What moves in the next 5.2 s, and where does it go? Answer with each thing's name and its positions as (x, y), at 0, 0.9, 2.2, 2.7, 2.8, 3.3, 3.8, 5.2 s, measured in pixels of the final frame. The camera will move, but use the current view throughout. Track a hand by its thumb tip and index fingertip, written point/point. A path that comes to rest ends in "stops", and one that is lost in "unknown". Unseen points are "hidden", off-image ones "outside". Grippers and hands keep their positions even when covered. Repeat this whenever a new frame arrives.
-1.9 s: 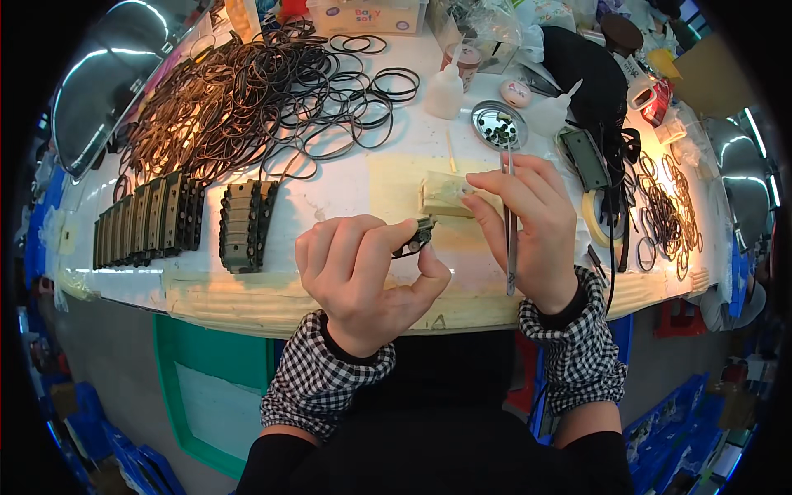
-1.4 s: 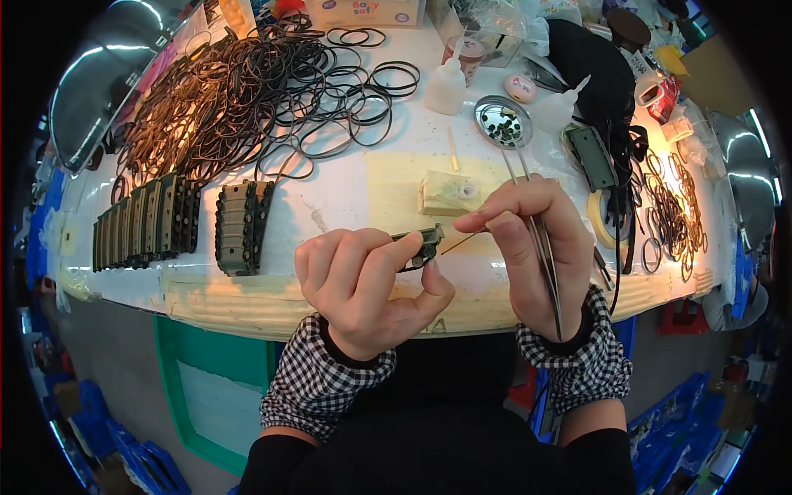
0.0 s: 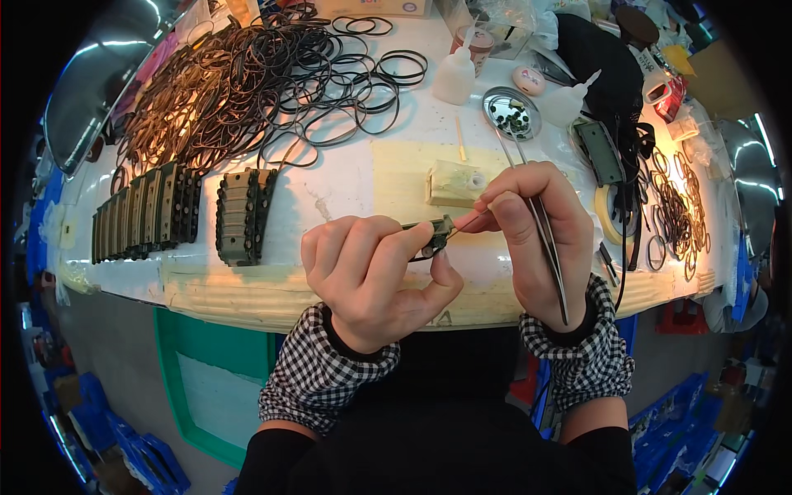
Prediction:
green camouflage model tank chassis: (427, 239) (403, 239) (418, 245) (401, 240) (404, 241) (417, 246) stops
metal tweezers: (543, 229) (537, 221) (524, 233) (524, 208) (522, 208) (498, 246) (501, 249) (486, 252)
thin glue applicator needle: (464, 225) (485, 173) (438, 212) (486, 175) (484, 173) (483, 167) stops
left hand: (424, 253)/(418, 236) (410, 250)/(400, 229) (388, 234)/(393, 220) (409, 252)/(396, 228) (412, 252)/(398, 228) (419, 254)/(413, 234) stops
right hand: (490, 199)/(487, 199) (502, 167)/(508, 168) (478, 195)/(469, 195) (495, 177)/(504, 168) (495, 176)/(502, 161) (453, 241)/(449, 217) (453, 251)/(456, 227) (454, 245)/(442, 219)

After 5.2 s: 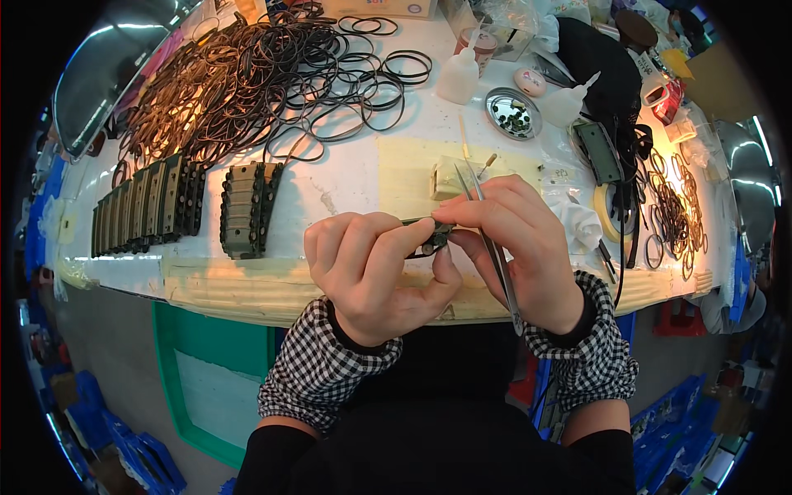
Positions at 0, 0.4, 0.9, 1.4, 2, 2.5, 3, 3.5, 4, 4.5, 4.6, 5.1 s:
green camouflage model tank chassis: (429, 240) (427, 245) (425, 258) (403, 217) (393, 217) (366, 187) (371, 194) (394, 215) (399, 210) (396, 218) (397, 217) (350, 263)
metal tweezers: (493, 245) (490, 252) (552, 246) (593, 221) (594, 228) (493, 224) (463, 243) (477, 220) (482, 220) (517, 189) (500, 193) (361, 327)
left hand: (426, 248)/(422, 226) (427, 250)/(419, 235) (449, 248)/(426, 202) (404, 235)/(395, 225) (397, 229)/(377, 224) (357, 203)/(357, 188) (361, 210)/(367, 191) (395, 233)/(381, 176) (387, 229)/(354, 156) (379, 228)/(343, 142) (376, 226)/(349, 146) (315, 235)/(353, 200)
right hand: (460, 238)/(450, 212) (454, 245)/(447, 220) (498, 255)/(496, 240) (529, 193)/(523, 152) (574, 210)/(520, 175) (422, 216)/(443, 178) (401, 215)/(416, 185) (401, 219)/(403, 171) (407, 211)/(400, 176) (422, 158)/(400, 150) (418, 171)/(400, 157) (385, 344)/(349, 330)

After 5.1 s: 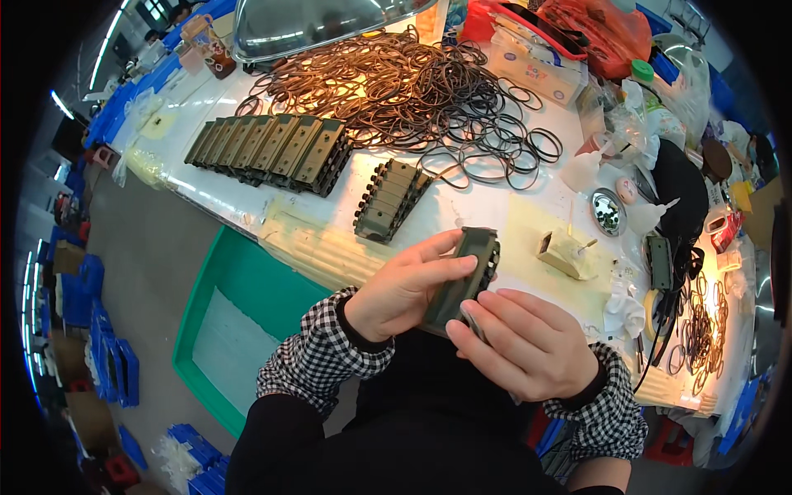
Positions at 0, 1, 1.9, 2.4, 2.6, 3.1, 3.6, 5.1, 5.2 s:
green camouflage model tank chassis: (462, 280) (203, 129) (202, 142) stops
green camouflage model tank chassis: (389, 198) (389, 198) (389, 198) (389, 198) (393, 194) (396, 198) (461, 253) (476, 293) (499, 297)
metal tweezers: (474, 325) (569, 367) (554, 355) (550, 357) (543, 361) (668, 378) hidden (627, 323) (615, 327)
black rubber track loop: hidden hidden hidden hidden hidden hidden hidden (610, 292) (594, 298)
left hand: (459, 245)/(484, 232) (211, 132)/(201, 122) (208, 132)/(203, 122) (279, 117)/(263, 118) (408, 216)/(378, 172) (366, 192)/(402, 175) (444, 265)/(433, 244) (486, 275)/(500, 253) (515, 296)/(526, 263)
right hand: (483, 346)/(468, 323) (538, 350)/(551, 326) (526, 344)/(534, 318) (507, 366)/(528, 322) (503, 373)/(524, 328) (677, 331)/(674, 318) (718, 320)/(719, 328) (620, 277)/(626, 269) (605, 282)/(611, 274)

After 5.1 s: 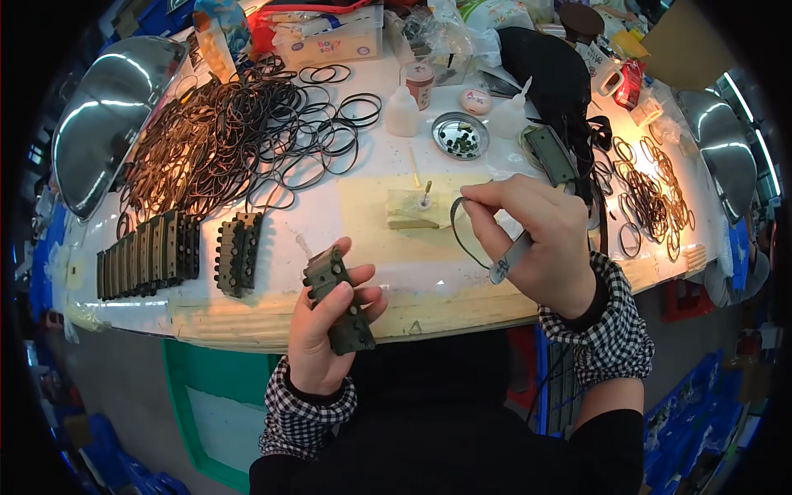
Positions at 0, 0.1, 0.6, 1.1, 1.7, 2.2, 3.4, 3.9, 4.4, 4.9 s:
green camouflage model tank chassis: (339, 299) (358, 295) (361, 316) (355, 326) (364, 338) (382, 331) (323, 311) (363, 315) (340, 314) (352, 315)
metal tweezers: (512, 255) (497, 268) (490, 269) (509, 263) (525, 267) (534, 255) (522, 266) (509, 259) (508, 249) (497, 272)
black rubber track loop: (470, 231) (452, 250) (432, 274) (428, 274) (437, 280) (447, 273) (396, 263) (426, 302) (415, 287) (419, 294)
left hand: (329, 283)/(346, 249) (363, 291)/(372, 246) (359, 334)/(400, 273) (359, 355)/(396, 299) (389, 380)/(413, 333) (407, 366)/(423, 317) (329, 323)/(347, 258) (372, 355)/(402, 305) (330, 330)/(382, 266) (341, 321)/(395, 261)
right hand: (477, 208)/(477, 197) (459, 225)/(459, 214) (439, 240)/(433, 222) (439, 249)/(440, 234) (459, 237)/(457, 227) (446, 248)/(449, 234) (442, 286)/(443, 271) (446, 301)/(445, 284) (443, 272)/(439, 275) (431, 290)/(431, 282)

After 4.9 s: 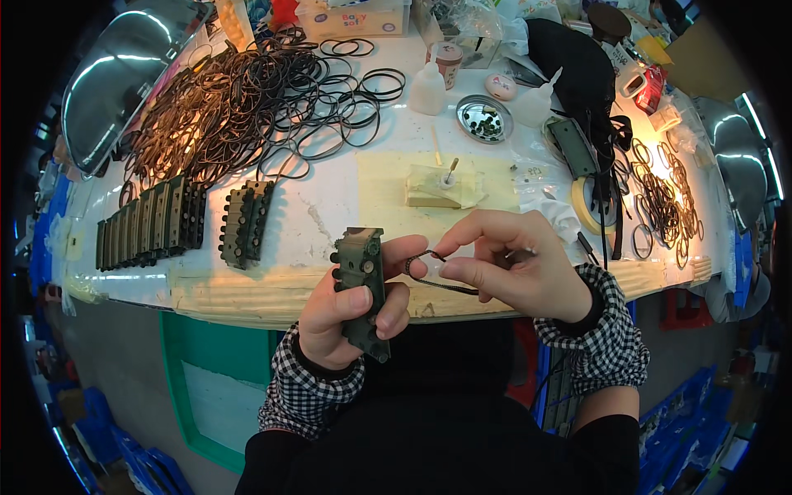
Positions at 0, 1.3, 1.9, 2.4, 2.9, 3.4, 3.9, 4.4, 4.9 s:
green camouflage model tank chassis: (363, 292) (404, 270) (399, 272) (399, 276) (392, 266) (385, 264) (380, 264) (382, 269) (373, 267)
metal tweezers: (520, 255) (492, 255) (483, 254) (484, 247) (468, 286) (476, 275) (445, 313) (466, 307) (483, 287)
black rubber track loop: (439, 272) (422, 274) (411, 270) (423, 282) (404, 266) (391, 264) (387, 260) (379, 263) (401, 260)
left hand: (356, 295)/(415, 237) (400, 260)/(407, 236) (396, 256)/(407, 217) (407, 262)/(414, 220) (393, 255)/(394, 214) (376, 247)/(383, 208) (362, 253)/(384, 226) (361, 254)/(393, 233) (398, 266)/(396, 245)
right hand: (451, 269)/(451, 261) (436, 252)/(442, 244) (430, 257)/(434, 246) (437, 261)/(440, 254) (428, 255)/(424, 243) (416, 261)/(401, 234) (411, 267)/(395, 243) (409, 272)/(401, 249) (411, 275)/(418, 268)

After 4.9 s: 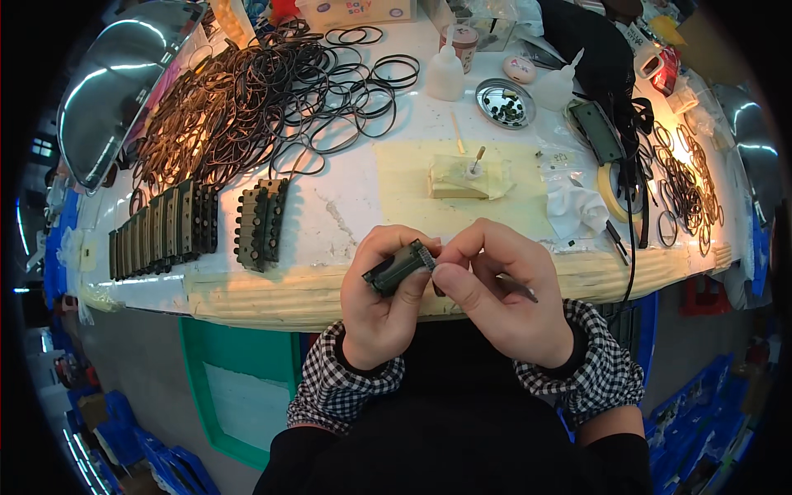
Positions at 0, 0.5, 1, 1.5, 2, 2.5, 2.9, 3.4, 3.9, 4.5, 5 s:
green camouflage model tank chassis: (398, 267) (409, 264) (410, 263) (423, 274) (406, 270) (396, 270) (392, 269) stops
metal tweezers: (516, 287) (516, 297) (509, 304) (519, 293) (500, 326) (466, 360) (458, 358) (451, 369) (453, 371) (466, 367) (447, 370)
black rubber track loop: (428, 260) (438, 263) (439, 260) (445, 261) (431, 265) (422, 280) (416, 280) (405, 286) (405, 288) (412, 291) (406, 287)
left hand: (425, 265)/(421, 242) (431, 263)/(425, 240) (433, 261)/(430, 236) (442, 266)/(436, 245) (419, 283)/(432, 253) (405, 276)/(426, 259) (401, 271)/(425, 258) (390, 266)/(415, 261) (385, 277)/(411, 263) (393, 283)/(416, 265) (389, 278)/(414, 265)
right hand: (440, 276)/(448, 268) (445, 289)/(456, 289) (444, 293)/(455, 289) (448, 281)/(460, 284) (438, 291)/(453, 285) (419, 311)/(439, 309) (415, 310)/(437, 307) (408, 317)/(430, 314) (407, 320)/(430, 317) (418, 320)/(435, 321) (408, 319)/(431, 318)

